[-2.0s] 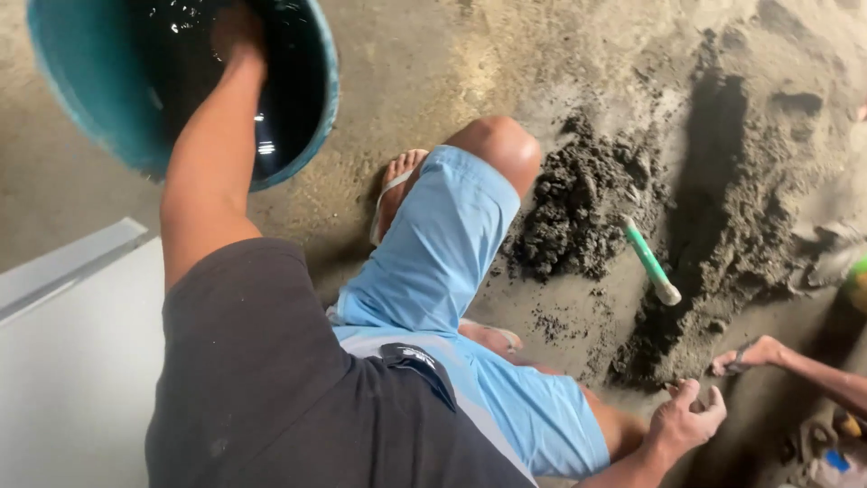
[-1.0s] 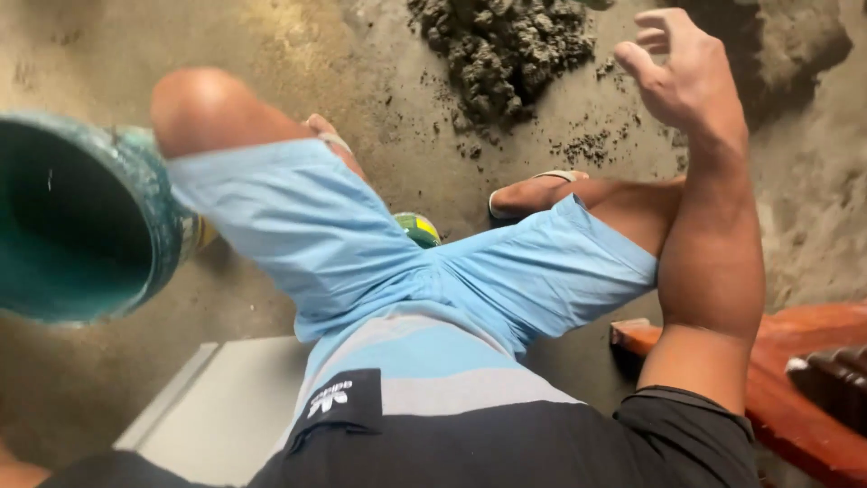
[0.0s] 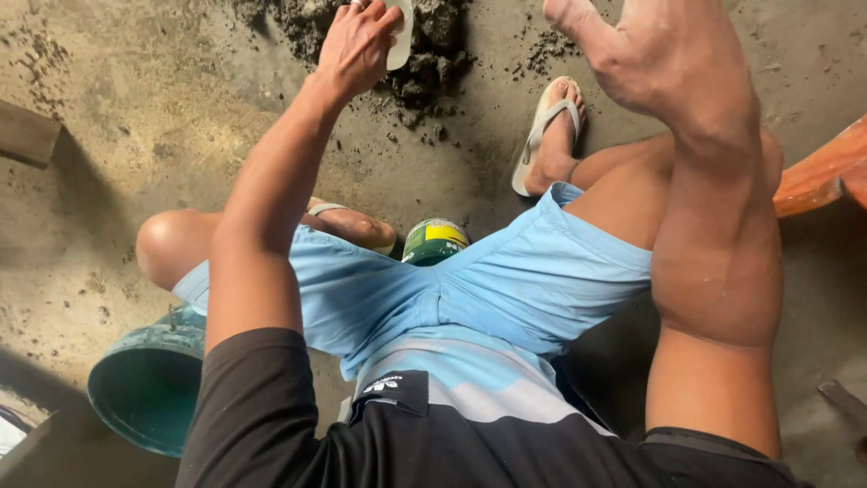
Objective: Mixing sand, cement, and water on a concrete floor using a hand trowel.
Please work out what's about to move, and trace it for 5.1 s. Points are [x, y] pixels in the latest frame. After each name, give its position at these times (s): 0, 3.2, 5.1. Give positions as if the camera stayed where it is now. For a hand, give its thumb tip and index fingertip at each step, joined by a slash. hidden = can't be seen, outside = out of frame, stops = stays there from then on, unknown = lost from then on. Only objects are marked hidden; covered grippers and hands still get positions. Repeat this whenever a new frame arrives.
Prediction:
white plastic water scoop: hidden [287, 29] [408, 42]
left hand: [394, 29]/[391, 26] [375, 29]/[372, 58] [395, 36]/[398, 47]

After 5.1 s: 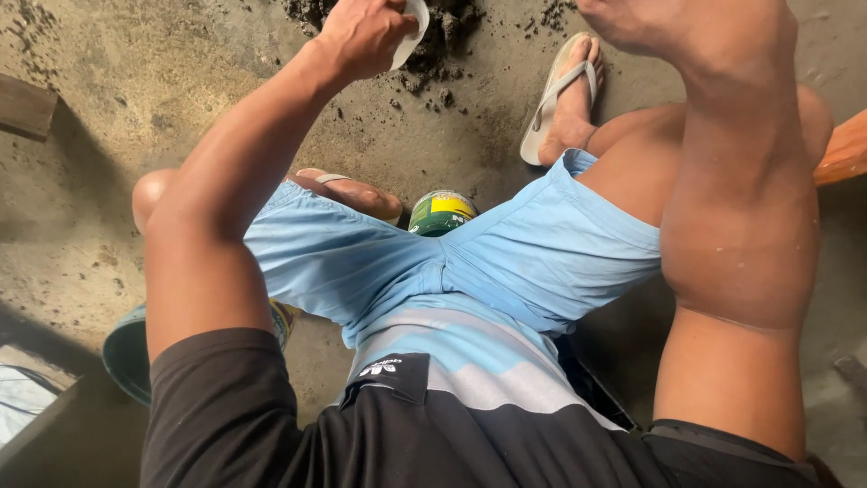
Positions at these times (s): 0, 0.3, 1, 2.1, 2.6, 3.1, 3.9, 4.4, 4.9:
green-handled trowel: hidden hidden [322, 4] outside [463, 36] outside outside outside outside
white plastic water scoop: [410, 30] [329, 183] [229, 372] hidden hidden hidden hidden hidden hidden

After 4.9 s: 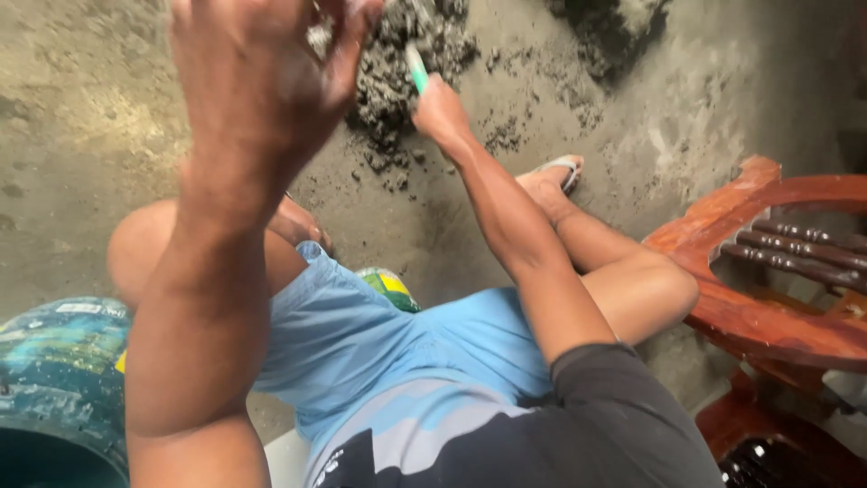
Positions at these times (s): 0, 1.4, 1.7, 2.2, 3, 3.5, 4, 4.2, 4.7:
green-handled trowel: [413, 57] [438, 26] outside [411, 27] [503, 135] [411, 33] [457, 96] [455, 81] [405, 26]
left hand: outside/[336, 5] outside/[209, 2] outside/[213, 0] outside outside outside outside outside outside
right hand: [428, 106]/[429, 97] [442, 42]/[453, 91] [425, 29]/[419, 71] [418, 42]/[419, 82] [500, 167]/[510, 177] [440, 77]/[447, 71] [466, 158]/[471, 142] [462, 130]/[457, 141] [419, 48]/[426, 84]

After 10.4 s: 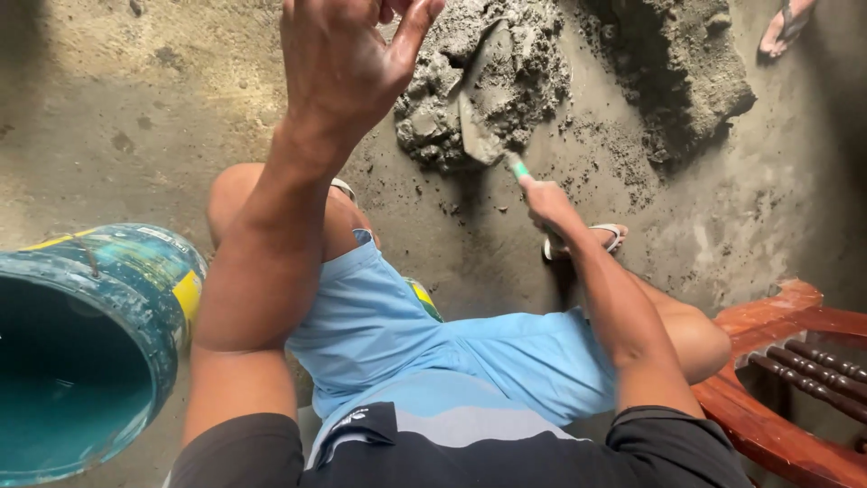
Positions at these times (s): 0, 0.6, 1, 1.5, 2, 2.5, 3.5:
green-handled trowel: [507, 156] [525, 164] [584, 149] [583, 108] [515, 136] [576, 184] [535, 176]
right hand: [521, 165]/[524, 202] [537, 175]/[537, 207] [582, 187]/[592, 198] [575, 144]/[578, 146] [528, 182]/[531, 173] [563, 221]/[570, 219] [520, 218]/[527, 217]

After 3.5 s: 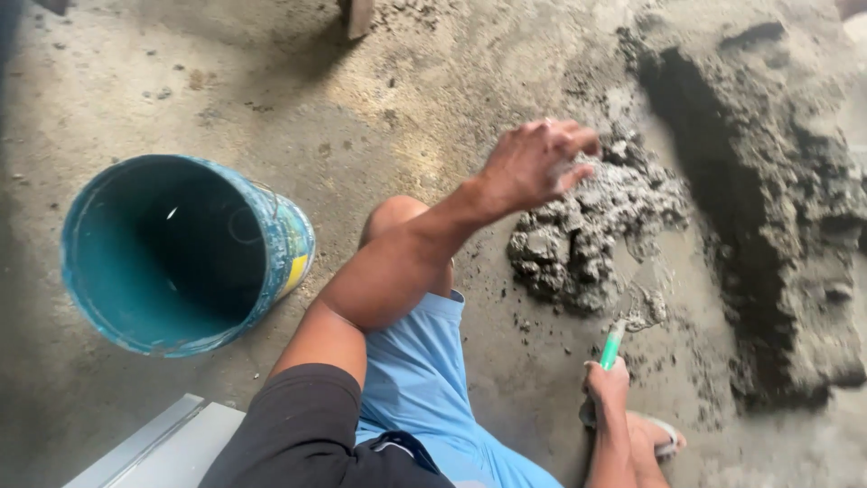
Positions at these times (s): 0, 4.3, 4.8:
green-handled trowel: [619, 328] [549, 285] [583, 292]
right hand: [589, 359]/[596, 362] [538, 310]/[542, 323] [575, 304]/[565, 314]

